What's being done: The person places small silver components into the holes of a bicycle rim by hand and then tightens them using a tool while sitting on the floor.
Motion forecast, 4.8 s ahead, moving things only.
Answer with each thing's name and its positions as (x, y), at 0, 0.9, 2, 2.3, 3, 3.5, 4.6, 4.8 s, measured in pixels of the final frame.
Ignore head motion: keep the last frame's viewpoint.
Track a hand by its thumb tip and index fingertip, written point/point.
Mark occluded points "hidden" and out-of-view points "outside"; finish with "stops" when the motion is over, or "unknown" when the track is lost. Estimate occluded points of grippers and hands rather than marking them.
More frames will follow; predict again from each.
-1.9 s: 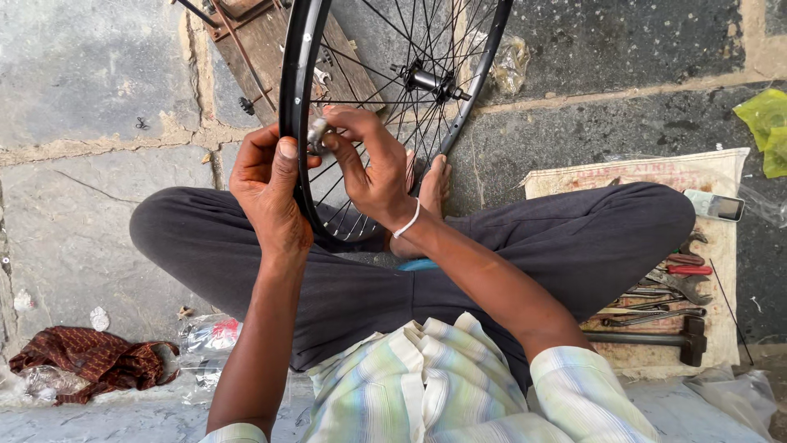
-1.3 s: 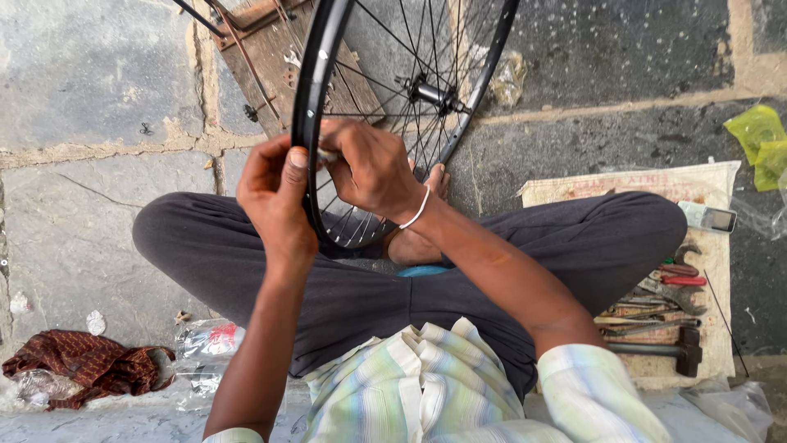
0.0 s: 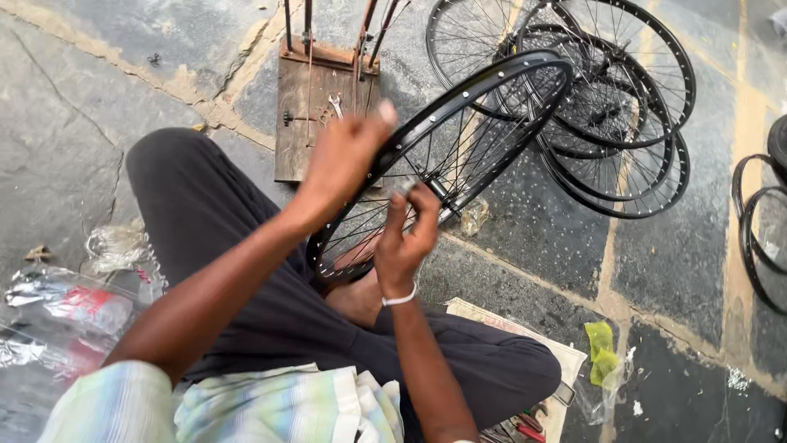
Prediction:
black spoked bicycle wheel: (440, 166) (472, 173) (463, 174) stops
small round silver spoke wrench: (407, 187) (403, 188) (386, 183) (405, 186) (398, 185) stops
left hand: (395, 104)/(381, 142) (375, 174)/(373, 174) (370, 169)/(363, 178) (379, 172)/(377, 175) (372, 174)/(372, 178) (379, 175)/(381, 177) (376, 174)/(371, 175) (378, 174)/(378, 178)
right hand: (400, 196)/(409, 190) (401, 199)/(398, 177) (371, 206)/(388, 170) (393, 193)/(412, 181) (384, 206)/(405, 180) (394, 198)/(412, 183) (390, 186)/(404, 188) (392, 204)/(406, 182)

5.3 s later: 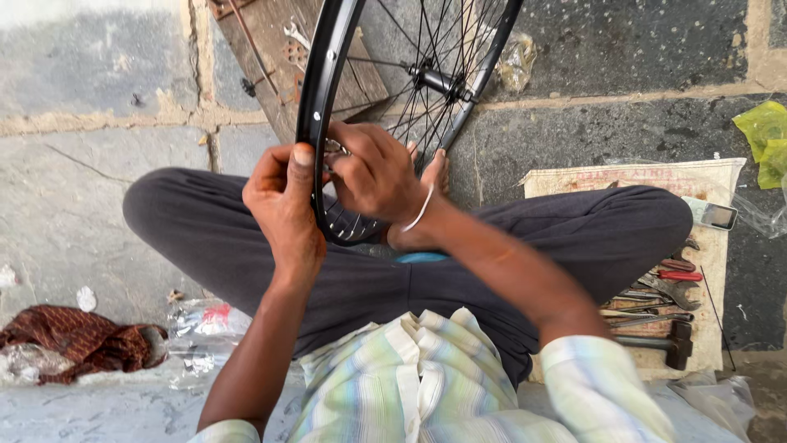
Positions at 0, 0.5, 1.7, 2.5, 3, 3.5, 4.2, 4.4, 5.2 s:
black spoked bicycle wheel: (412, 86) (405, 87) (409, 84) (409, 79) (396, 93) (388, 98) (394, 87) stops
small round silver spoke wrench: (333, 154) (326, 148) (324, 145) (324, 145) (323, 157) (358, 124) (312, 155) stops
left hand: (300, 151)/(313, 156) (293, 150)/(305, 159) (299, 149)/(317, 147) (287, 138)/(307, 149) (288, 113)/(313, 140) (280, 130)/(309, 150) (277, 160)/(284, 161) (276, 161)/(286, 155) (280, 159)/(290, 156)
right hand: (326, 157)/(333, 155) (323, 179)/(315, 145) (338, 177)/(332, 152) (324, 167)/(330, 141) (325, 183)/(324, 159) (359, 145)/(362, 131) (323, 179)/(317, 150) (316, 165)/(302, 125) (320, 176)/(305, 139)

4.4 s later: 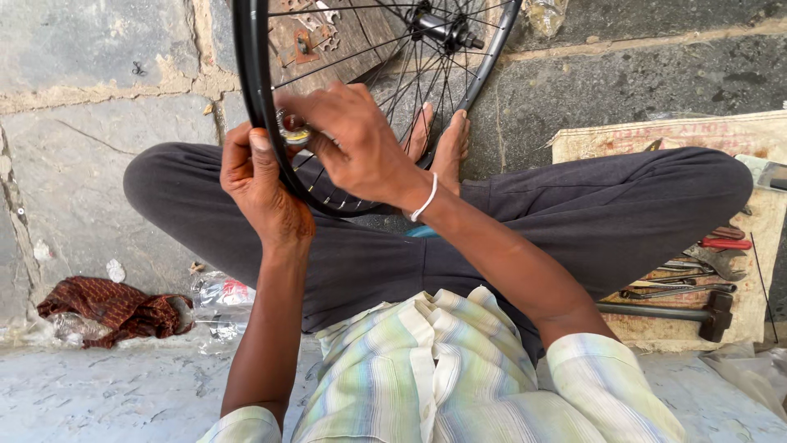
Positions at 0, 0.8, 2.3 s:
black spoked bicycle wheel: (386, 49) (390, 43) (405, 45)
small round silver spoke wrench: (294, 129) (296, 132) (309, 134)
left hand: (256, 141)/(270, 133) (261, 138)/(274, 134) (280, 142)/(288, 131)
right hand: (303, 143)/(283, 99) (310, 154)/(288, 114) (314, 133)/(325, 126)

